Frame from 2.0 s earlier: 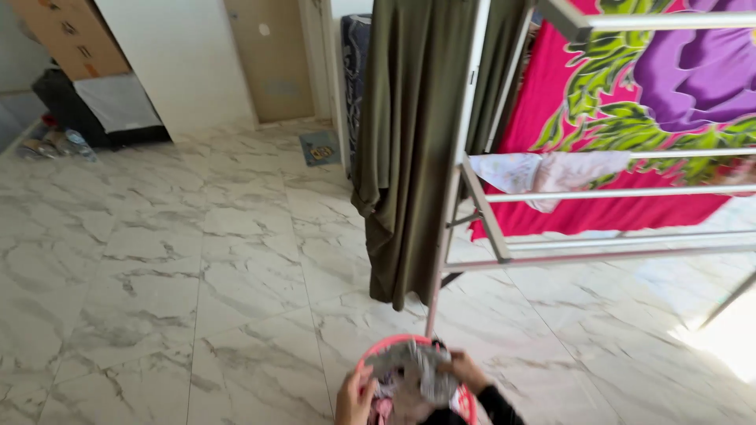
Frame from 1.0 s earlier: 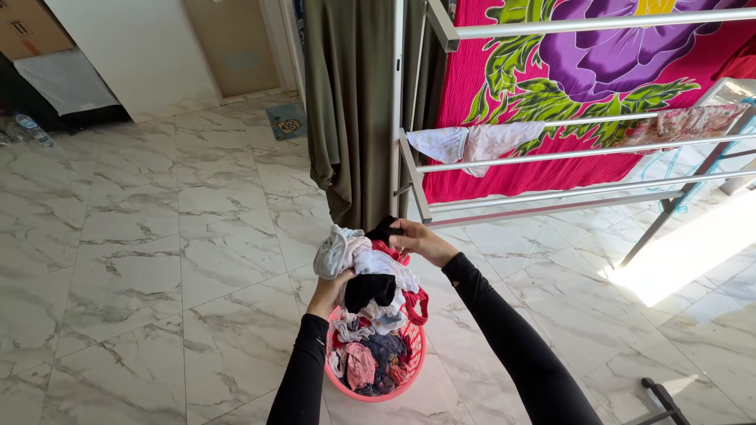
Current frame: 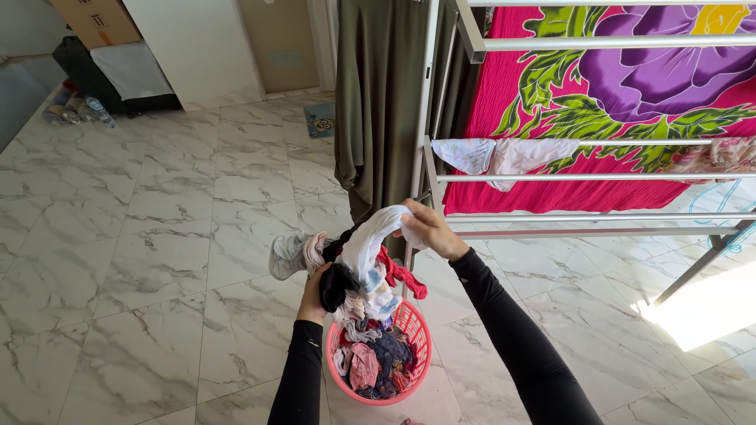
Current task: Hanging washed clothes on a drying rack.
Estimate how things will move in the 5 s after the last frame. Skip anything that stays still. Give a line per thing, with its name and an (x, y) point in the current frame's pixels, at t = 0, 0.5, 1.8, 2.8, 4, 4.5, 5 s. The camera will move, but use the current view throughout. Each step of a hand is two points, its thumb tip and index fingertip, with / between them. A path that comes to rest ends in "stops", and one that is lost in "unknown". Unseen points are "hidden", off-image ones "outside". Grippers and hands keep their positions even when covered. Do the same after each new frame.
white T-shirt with striped sleeves: (370, 254) (385, 239) (489, 262) (501, 237) (672, 384) outside (689, 385)
pale pink underwear: (315, 250) hidden hidden (418, 188) stops
small black garment: (335, 286) (325, 272) (433, 200) stops
bundle of red and grey small clothes: (337, 269) (325, 269) (420, 207) stops
left hand: (326, 263)/(335, 261) (316, 264)/(323, 256) (436, 170)/(419, 162) (484, 240)/(477, 227) (698, 338)/(677, 311) (745, 342)/(742, 349) outside
right hand: (400, 219)/(394, 225) (437, 192)/(422, 186) (547, 234)/(531, 233) (556, 216)/(547, 218) outside outside outside

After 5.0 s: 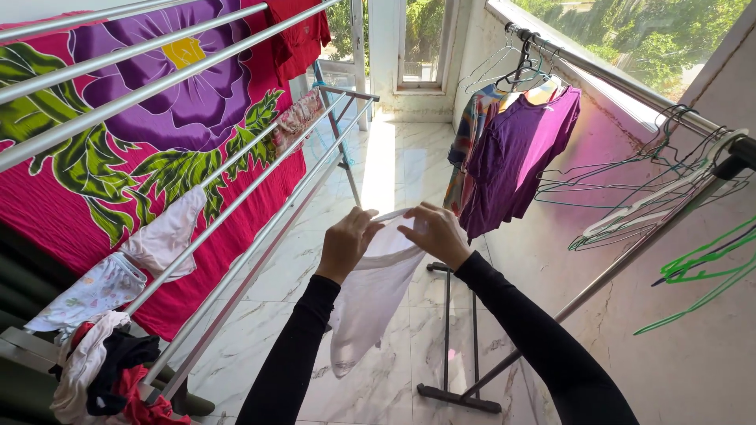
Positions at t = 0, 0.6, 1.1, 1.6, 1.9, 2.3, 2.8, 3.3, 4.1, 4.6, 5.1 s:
white T-shirt with striped sleeves: (376, 283) (403, 232) (382, 279) (384, 264) (368, 249) (374, 265) (372, 201) (383, 325) (379, 269) (368, 276) (429, 266)
left hand: (379, 225)/(371, 219) (319, 269)/(320, 240) (323, 269)/(338, 262) (332, 270)/(334, 266) (281, 215)/(287, 206) (303, 285)/(301, 287) (267, 177)/(268, 163) (314, 318)/(312, 319) (189, 310)/(221, 287) (324, 282)/(318, 270) (413, 266)/(410, 260)
right hand: (405, 227)/(403, 220) (461, 218)/(462, 158) (456, 197)/(455, 198) (450, 244)/(446, 202) (464, 195)/(448, 176) (450, 262)/(444, 257) (490, 159)/(479, 141) (462, 308)/(451, 307) (538, 245)/(496, 239) (401, 243)/(365, 254) (475, 193)/(427, 202)

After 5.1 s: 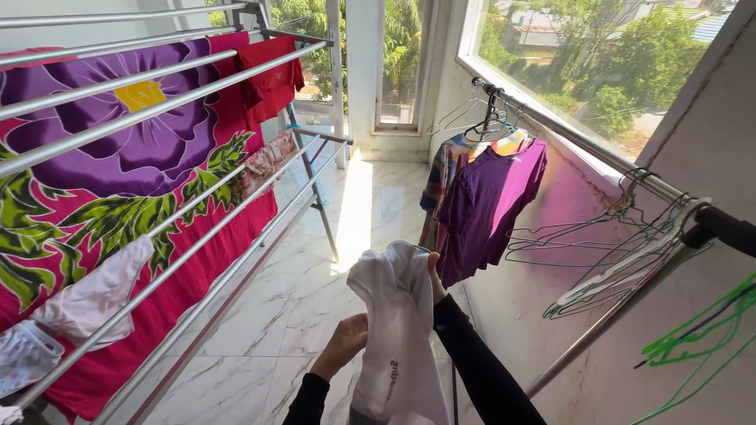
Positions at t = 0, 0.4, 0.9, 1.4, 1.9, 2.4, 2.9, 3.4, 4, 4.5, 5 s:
white T-shirt with striped sleeves: (396, 331) (409, 292) (378, 307) (395, 265) (403, 260) (402, 259) (397, 259) (385, 253) (369, 254) (385, 257) (371, 227)
dark wire hanger: hidden hidden hidden (633, 262) (627, 259) (576, 216) (553, 172) (433, 233) (396, 243) (415, 238) (416, 226)
left hand: (377, 331)/(375, 323) (351, 285)/(358, 280) (375, 247)/(382, 238) (394, 235)/(405, 221) (402, 227)/(409, 215) (397, 227)/(407, 213) (396, 226)/(406, 211) (379, 230)/(393, 207) (389, 235)/(403, 220) (402, 223)/(404, 211) (385, 193)/(386, 193)
right hand: (443, 251)/(394, 258) (466, 247)/(421, 251) (436, 277)/(449, 285) (670, 227)/(668, 226) (674, 226)/(673, 229) (605, 191)/(609, 192) (561, 160)/(576, 150) (448, 223)/(449, 211) (393, 234)/(390, 224) (424, 227)/(423, 222) (416, 250)/(411, 249)

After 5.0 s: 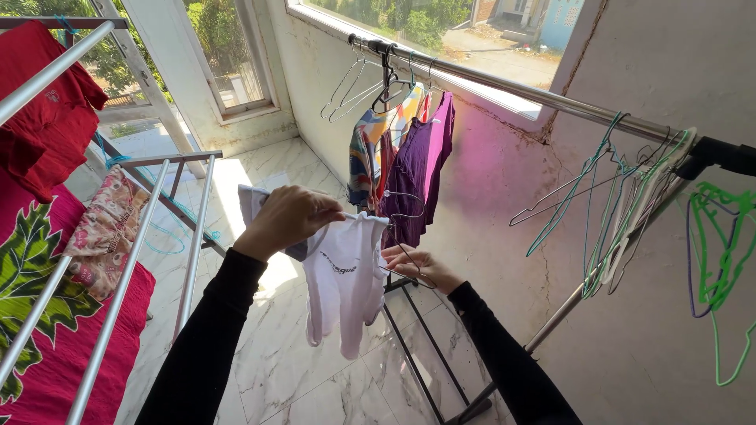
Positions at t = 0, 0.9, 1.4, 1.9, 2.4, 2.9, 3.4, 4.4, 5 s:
white T-shirt with striped sleeves: (343, 272) (330, 280) (345, 267) (363, 250) (330, 229) (361, 274) (337, 286) (392, 315) (465, 221)
dark wire hanger: (390, 242) (357, 231) (358, 213) (384, 186) (363, 185) (360, 219) (326, 216) (376, 239) (486, 119)
left hand: (342, 221)/(340, 220) (293, 230)/(287, 227) (305, 221)/(293, 215) (208, 184)/(175, 195) (170, 176)/(145, 200) (332, 221)/(325, 209) (286, 221)/(276, 221) (332, 239)/(329, 218) (313, 277)/(323, 271)
right hand: (396, 266)/(386, 267) (399, 254)/(391, 247) (363, 175)/(356, 177) (402, 116)/(385, 119) (394, 115)/(381, 122) (394, 163)/(381, 167) (423, 238)/(422, 235) (425, 273)/(413, 274) (480, 146)/(472, 146)

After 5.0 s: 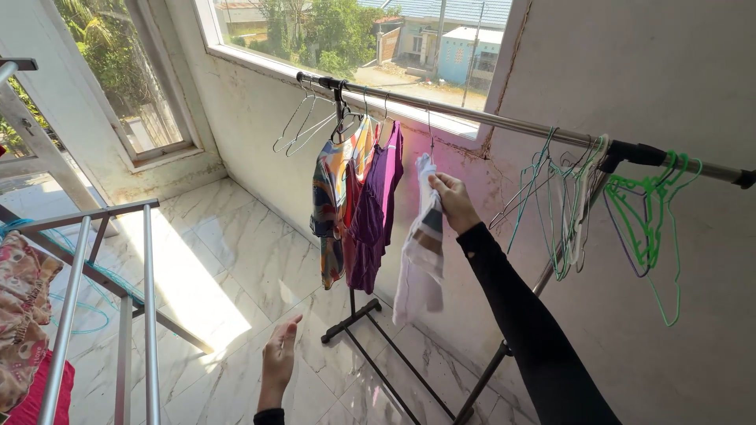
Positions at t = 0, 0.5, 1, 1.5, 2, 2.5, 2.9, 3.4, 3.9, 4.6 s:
white T-shirt with striped sleeves: (421, 246) (398, 211) hidden hidden hidden hidden hidden hidden hidden hidden
dark wire hanger: (430, 153) (416, 133) (409, 115) hidden hidden hidden hidden hidden hidden hidden
left hand: (294, 322)/(301, 316) (259, 359)/(269, 357) (287, 380)/(291, 377) outside outside unknown
right hand: (431, 176)/(423, 177) (408, 152)/(404, 157) (391, 254)/(390, 251) (356, 392)/(347, 392) outside unknown

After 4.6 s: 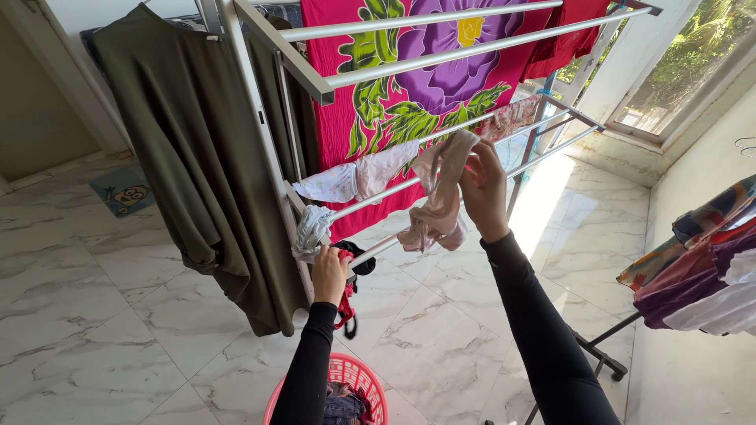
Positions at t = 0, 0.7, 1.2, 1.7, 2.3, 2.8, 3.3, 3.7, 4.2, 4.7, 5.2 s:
pale pink underwear: (439, 198) (447, 231) (455, 245) (433, 238) (463, 287) (521, 271) (567, 254) (571, 268) (546, 310) (715, 162) (581, 270)
small black garment: (354, 257) (350, 240) (341, 205) (317, 243) (308, 247) stops
left hand: (350, 255)/(338, 254) (342, 225)/(343, 221) (298, 199)/(298, 191) (306, 288)/(297, 278) (446, 256)/(433, 261) (528, 246)/(522, 239) (492, 269)/(481, 253) (492, 232)/(499, 231) (465, 271)/(474, 266) (577, 163)/(598, 149) (505, 216)/(511, 218)
right hand: (454, 167)/(458, 141) (469, 204)/(473, 186) (472, 218)/(475, 200) (459, 218)/(455, 201) (491, 252)/(493, 234) (557, 251)/(561, 248) (640, 235)/(634, 214) (654, 257)/(636, 238) (641, 324)/(638, 323) outside (683, 251)/(672, 243)

